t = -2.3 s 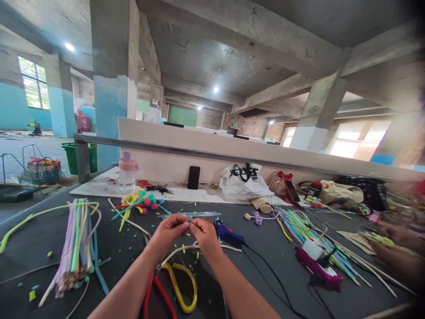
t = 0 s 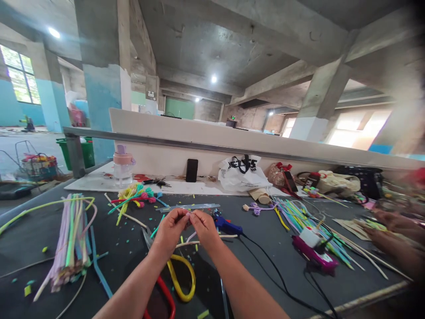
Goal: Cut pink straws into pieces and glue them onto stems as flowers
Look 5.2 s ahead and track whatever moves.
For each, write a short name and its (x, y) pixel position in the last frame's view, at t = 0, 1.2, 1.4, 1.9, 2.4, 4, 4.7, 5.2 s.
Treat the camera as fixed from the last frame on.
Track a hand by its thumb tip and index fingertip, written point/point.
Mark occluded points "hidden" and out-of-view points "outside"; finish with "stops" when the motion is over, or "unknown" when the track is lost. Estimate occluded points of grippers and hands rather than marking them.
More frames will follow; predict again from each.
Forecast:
lilac pipe cleaner: (192, 235) (193, 250) (194, 251) (196, 248) (198, 247) (183, 224) (205, 253) (206, 255)
teal pipe cleaner flower sprig: (129, 199) (129, 199) (129, 199) (129, 199) (129, 199) hidden (167, 192) (171, 194)
right hand: (225, 212)/(223, 225) (223, 218)/(223, 225) (224, 215)/(225, 225) (224, 213)/(225, 225) (220, 217)/(222, 226) (219, 224)/(224, 234) stops

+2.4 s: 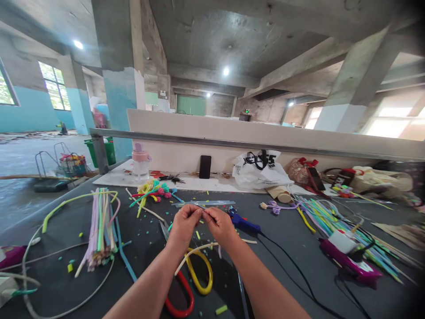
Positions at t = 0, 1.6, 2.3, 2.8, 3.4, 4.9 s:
lilac pipe cleaner: (216, 241) (201, 219) (222, 248) (223, 249) (223, 250) (202, 219)
teal pipe cleaner flower sprig: (147, 193) hidden (188, 188) (192, 190) (191, 190) (187, 192)

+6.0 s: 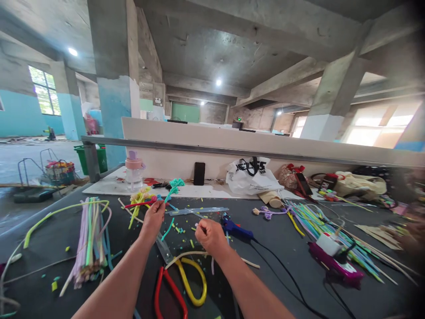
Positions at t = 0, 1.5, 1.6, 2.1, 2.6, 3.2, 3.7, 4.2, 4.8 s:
teal pipe cleaner flower sprig: (169, 194) (146, 207) stops
left hand: (199, 201)/(202, 204) (233, 219)/(225, 229) (234, 218)/(226, 229) (232, 217)/(226, 228) (232, 224)/(228, 233) (232, 229)/(226, 236) (230, 222)/(225, 234) (231, 225)/(225, 234) (229, 223)/(221, 232)
right hand: (233, 226)/(238, 234) (232, 224)/(234, 234) (234, 224)/(237, 234) (231, 222)/(233, 231) (233, 225)/(236, 234) (233, 230)/(235, 237) (231, 227)/(233, 235) (231, 228)/(232, 236) (227, 231)/(228, 239)

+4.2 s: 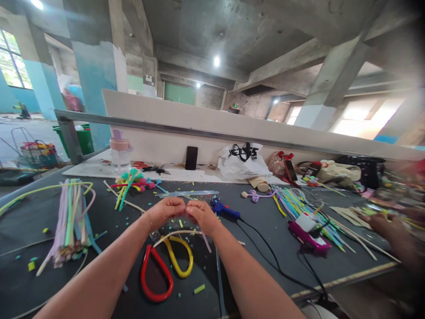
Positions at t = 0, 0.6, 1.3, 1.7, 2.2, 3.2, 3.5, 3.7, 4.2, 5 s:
lilac pipe cleaner: (204, 237) (205, 240) (196, 223) (191, 216) (173, 206) (193, 229) (198, 227) (194, 228) (203, 229) (217, 213)
left hand: (220, 205)/(215, 214) (219, 204)/(210, 212) (213, 193)/(213, 203) (216, 194)/(212, 199) (203, 186)/(199, 192) (220, 197)/(216, 203) (221, 199)/(216, 205) (221, 200)/(216, 206) (222, 203)/(214, 210) (218, 233)/(218, 233)
right hand: (221, 208)/(222, 216) (216, 211)/(218, 219) (219, 201)/(217, 209) (217, 202)/(215, 209) (213, 211)/(212, 220) (217, 206)/(219, 212) (216, 207)/(220, 213) (216, 206)/(220, 214) (219, 209)/(220, 216) (247, 187)/(247, 194)

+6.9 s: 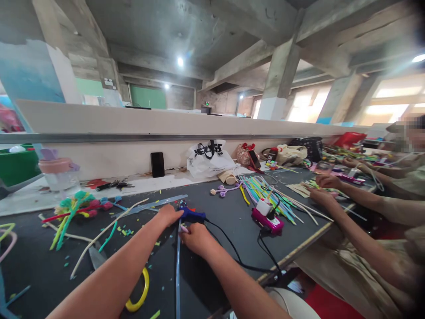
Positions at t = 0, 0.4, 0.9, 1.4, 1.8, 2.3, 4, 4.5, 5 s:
lilac pipe cleaner: (183, 229) (181, 229) (186, 249) (147, 280) (145, 272) (108, 267) (109, 249) (106, 261) (102, 276)
bundle of pastel pipe cleaners: (4, 241) (4, 241) (4, 241) (4, 241) (4, 241) (4, 241) outside outside outside
left hand: (217, 209)/(215, 206) (220, 211)/(217, 209) (204, 209)/(207, 210) (177, 224)/(176, 233) (173, 221)/(176, 224) (157, 210)/(160, 218) (162, 213)/(169, 217) unknown
right hand: (216, 235)/(218, 243) (215, 236)/(215, 238) (208, 214)/(205, 227) (173, 229)/(173, 245) (172, 225)/(171, 238) (158, 255)/(166, 268) outside unknown

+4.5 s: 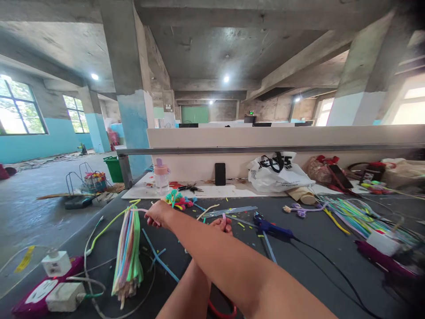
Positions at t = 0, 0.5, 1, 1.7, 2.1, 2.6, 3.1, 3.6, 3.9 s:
lilac pipe cleaner: (230, 244) (231, 255) (228, 240) (233, 238) (259, 253) (241, 250) (237, 254) (223, 267) (225, 264)
pink pipe cleaner: hidden (195, 233) (248, 212) (244, 228) (264, 258) (280, 258) (278, 267) (269, 270) (273, 269)

